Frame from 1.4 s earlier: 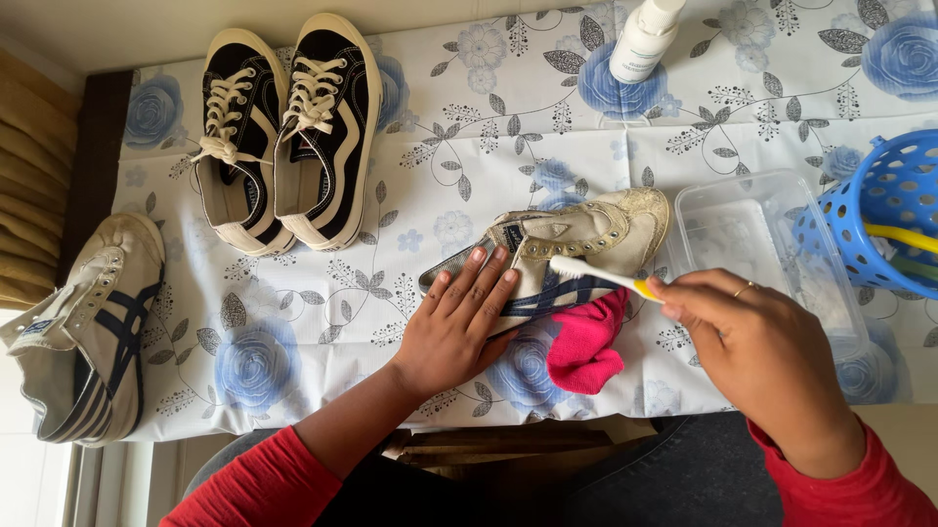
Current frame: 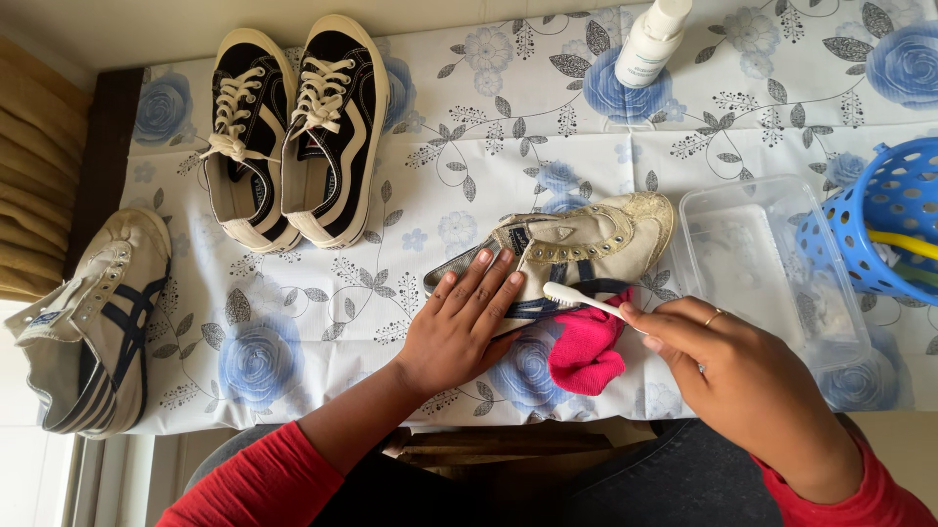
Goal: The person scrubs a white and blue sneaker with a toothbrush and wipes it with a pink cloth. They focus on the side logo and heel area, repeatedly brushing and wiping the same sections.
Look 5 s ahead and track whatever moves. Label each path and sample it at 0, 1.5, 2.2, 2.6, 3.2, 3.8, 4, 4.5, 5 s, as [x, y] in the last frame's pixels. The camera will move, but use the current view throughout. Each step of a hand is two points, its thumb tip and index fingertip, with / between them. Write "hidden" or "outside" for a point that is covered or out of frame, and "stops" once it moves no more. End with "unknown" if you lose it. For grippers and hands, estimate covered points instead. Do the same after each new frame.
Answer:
white and yellow toothbrush: [616, 312] [616, 296] [620, 292] [631, 288] [624, 303] [617, 311] [625, 293] [616, 314] [617, 309]
right hand: [668, 344]/[630, 312] [678, 330]/[629, 295] [689, 327]/[632, 293] [693, 326]/[644, 289] [690, 340]/[636, 300] [682, 343]/[629, 309] [686, 331]/[638, 292] [673, 347]/[630, 315] [673, 342]/[630, 310]

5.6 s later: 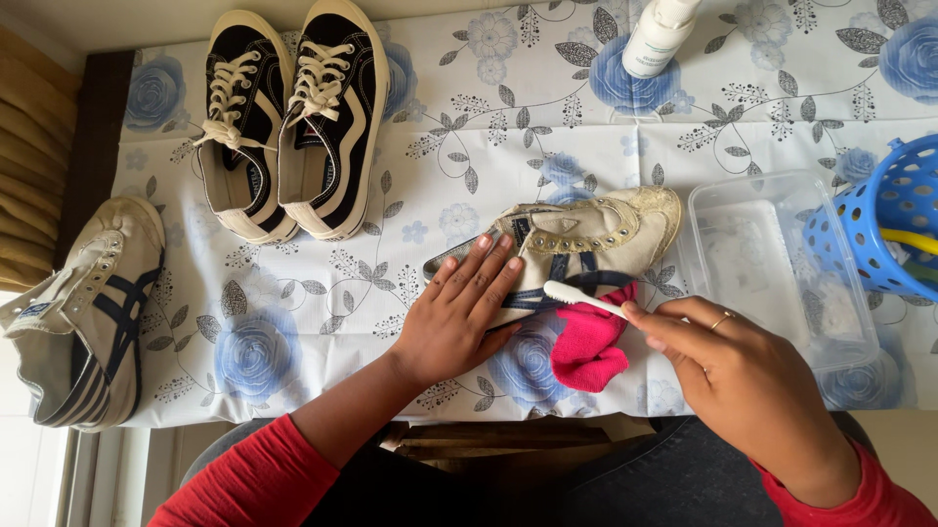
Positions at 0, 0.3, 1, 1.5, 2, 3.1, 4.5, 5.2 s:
left hand: [520, 322]/[518, 262] [522, 325]/[520, 265] [521, 322]/[517, 258] [522, 322]/[516, 257] [522, 321]/[516, 255] [522, 323]/[516, 256] [520, 321]/[514, 252] [514, 314]/[502, 238]
right hand: [679, 341]/[629, 311] [677, 341]/[630, 311] [687, 330]/[638, 294] [665, 341]/[621, 312] [661, 342]/[627, 313] [676, 336]/[638, 309] [650, 336]/[621, 313] [643, 326]/[618, 308]

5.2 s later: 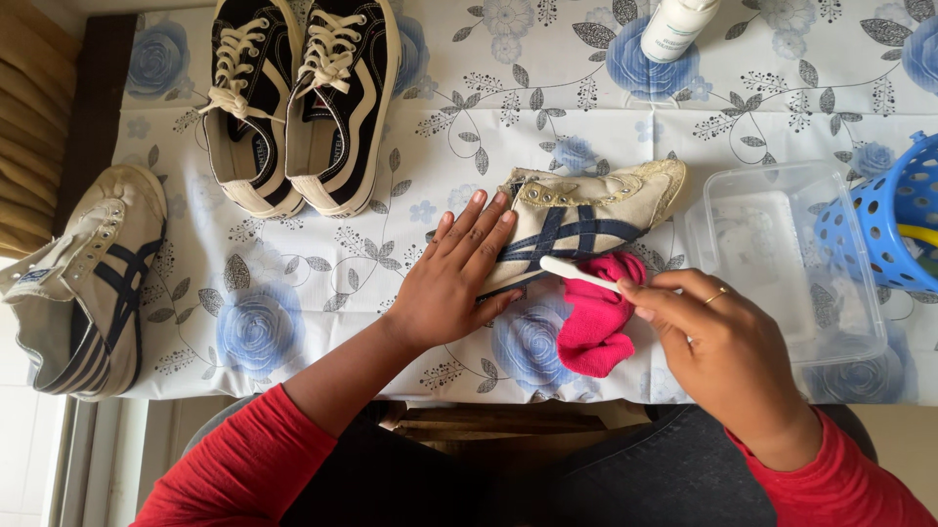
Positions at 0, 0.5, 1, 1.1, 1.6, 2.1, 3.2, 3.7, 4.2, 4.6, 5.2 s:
white and yellow toothbrush: [610, 285] [590, 298] [588, 298] [580, 299] [590, 296] [603, 288] [590, 299] [611, 277] [604, 290] [604, 293] [619, 278]
left hand: [520, 295]/[512, 216] [521, 295]/[514, 217] [522, 296]/[513, 217] [522, 294]/[514, 218] [521, 296]/[514, 219] [522, 295]/[513, 218] [523, 298]/[516, 222] [524, 297]/[517, 223] [524, 298]/[519, 225] [527, 301]/[525, 234] [527, 304]/[525, 236]
right hand: [651, 310]/[627, 291] [637, 317]/[612, 305] [631, 316]/[606, 302] [634, 316]/[597, 300] [640, 308]/[611, 302] [660, 304]/[626, 292] [638, 319]/[609, 305] [646, 301]/[629, 282] [652, 316]/[619, 293] [651, 318]/[623, 296] [659, 310]/[633, 277]

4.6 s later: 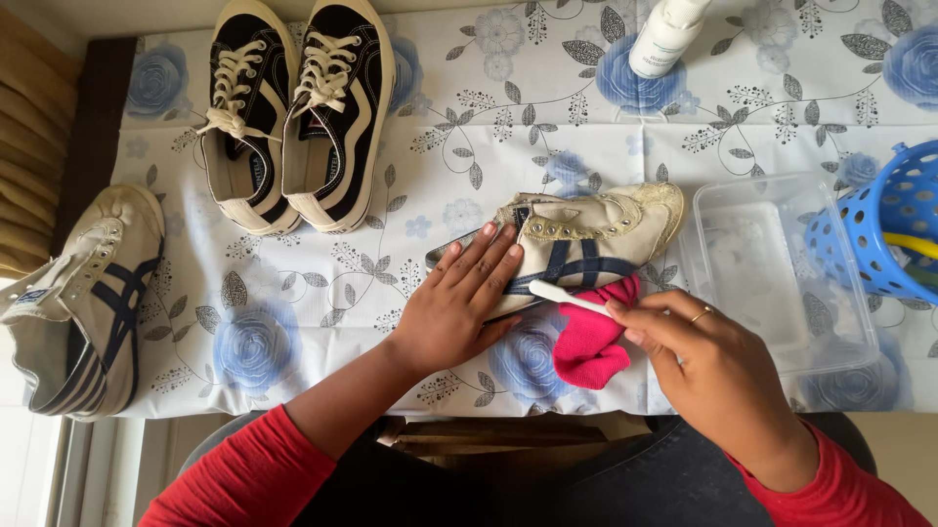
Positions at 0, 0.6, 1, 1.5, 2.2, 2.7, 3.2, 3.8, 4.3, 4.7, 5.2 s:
white and yellow toothbrush: [599, 309] [614, 293] [612, 296] [627, 285] [618, 298] [626, 289] [604, 306] [596, 306] [587, 309] [586, 310] [759, 234]
left hand: [524, 317]/[520, 251] [524, 320]/[520, 253] [524, 319]/[522, 255] [526, 318]/[526, 259] [525, 319]/[527, 260] [526, 320]/[528, 261] [518, 315]/[516, 242] [518, 311]/[513, 238] stops
right hand: [646, 333]/[617, 312] [653, 325]/[627, 293] [668, 329]/[627, 298] [687, 322]/[641, 285] [673, 330]/[631, 299] [680, 322]/[640, 287] [660, 331]/[621, 306] [649, 327]/[611, 307] [624, 327]/[604, 310] [630, 325]/[607, 314] [805, 292]/[776, 233]

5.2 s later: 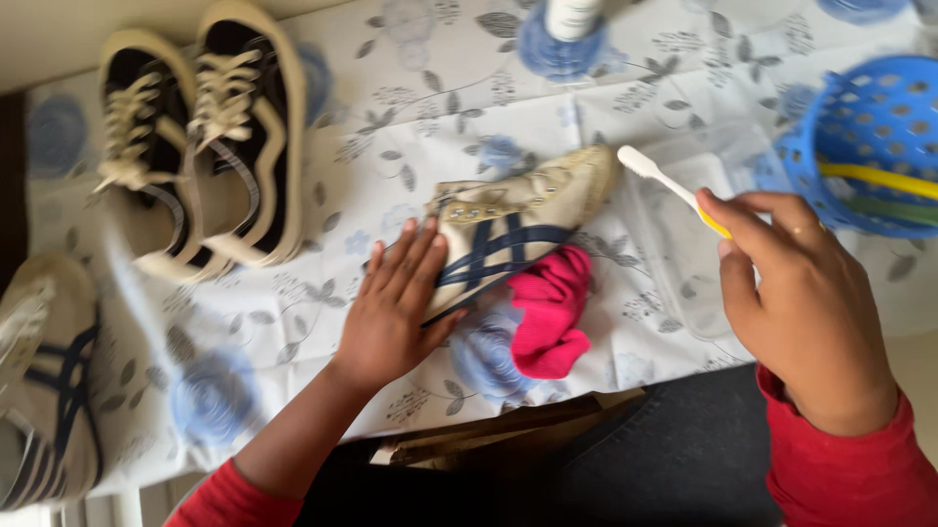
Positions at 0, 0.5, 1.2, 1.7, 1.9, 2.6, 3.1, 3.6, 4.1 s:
white and yellow toothbrush: [690, 199] [690, 227] [699, 225] [715, 221] [709, 220] [697, 224] [729, 211] [549, 286] [519, 282]
left hand: [461, 313]/[443, 243] [454, 316]/[432, 247] [457, 316]/[440, 246] [459, 317]/[443, 247] [461, 315]/[443, 246] [461, 307]/[412, 274] [463, 305]/[402, 258] [467, 306]/[406, 242] [470, 305]/[402, 237]
right hand: [745, 252]/[706, 196] [756, 274]/[714, 248] [751, 274]/[714, 220] [770, 262]/[727, 213] [767, 269]/[723, 217] [746, 261]/[718, 219] [769, 245]/[744, 200] [614, 283]/[567, 283] [585, 272]/[532, 286]

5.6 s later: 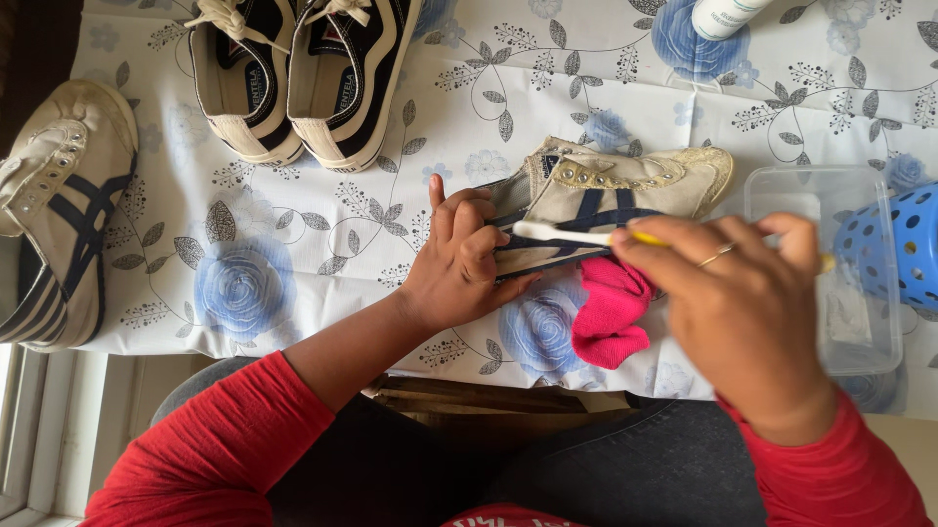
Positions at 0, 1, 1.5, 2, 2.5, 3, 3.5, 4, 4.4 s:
white and yellow toothbrush: [608, 239] [616, 239] [606, 249] [610, 243] [613, 249] [603, 259] [611, 259] stops
left hand: [541, 272]/[497, 240] [539, 273]/[503, 234] [541, 275]/[504, 236] [548, 278]/[494, 186] [550, 279]/[499, 180] [549, 282]/[504, 181] stops
right hand: [671, 247]/[618, 245] [705, 253]/[631, 242] [680, 257]/[617, 251] [693, 257]/[621, 246] [688, 268]/[624, 250] [675, 282]/[618, 261] [693, 286]/[624, 260] [699, 286]/[631, 257] [695, 276]/[626, 255]

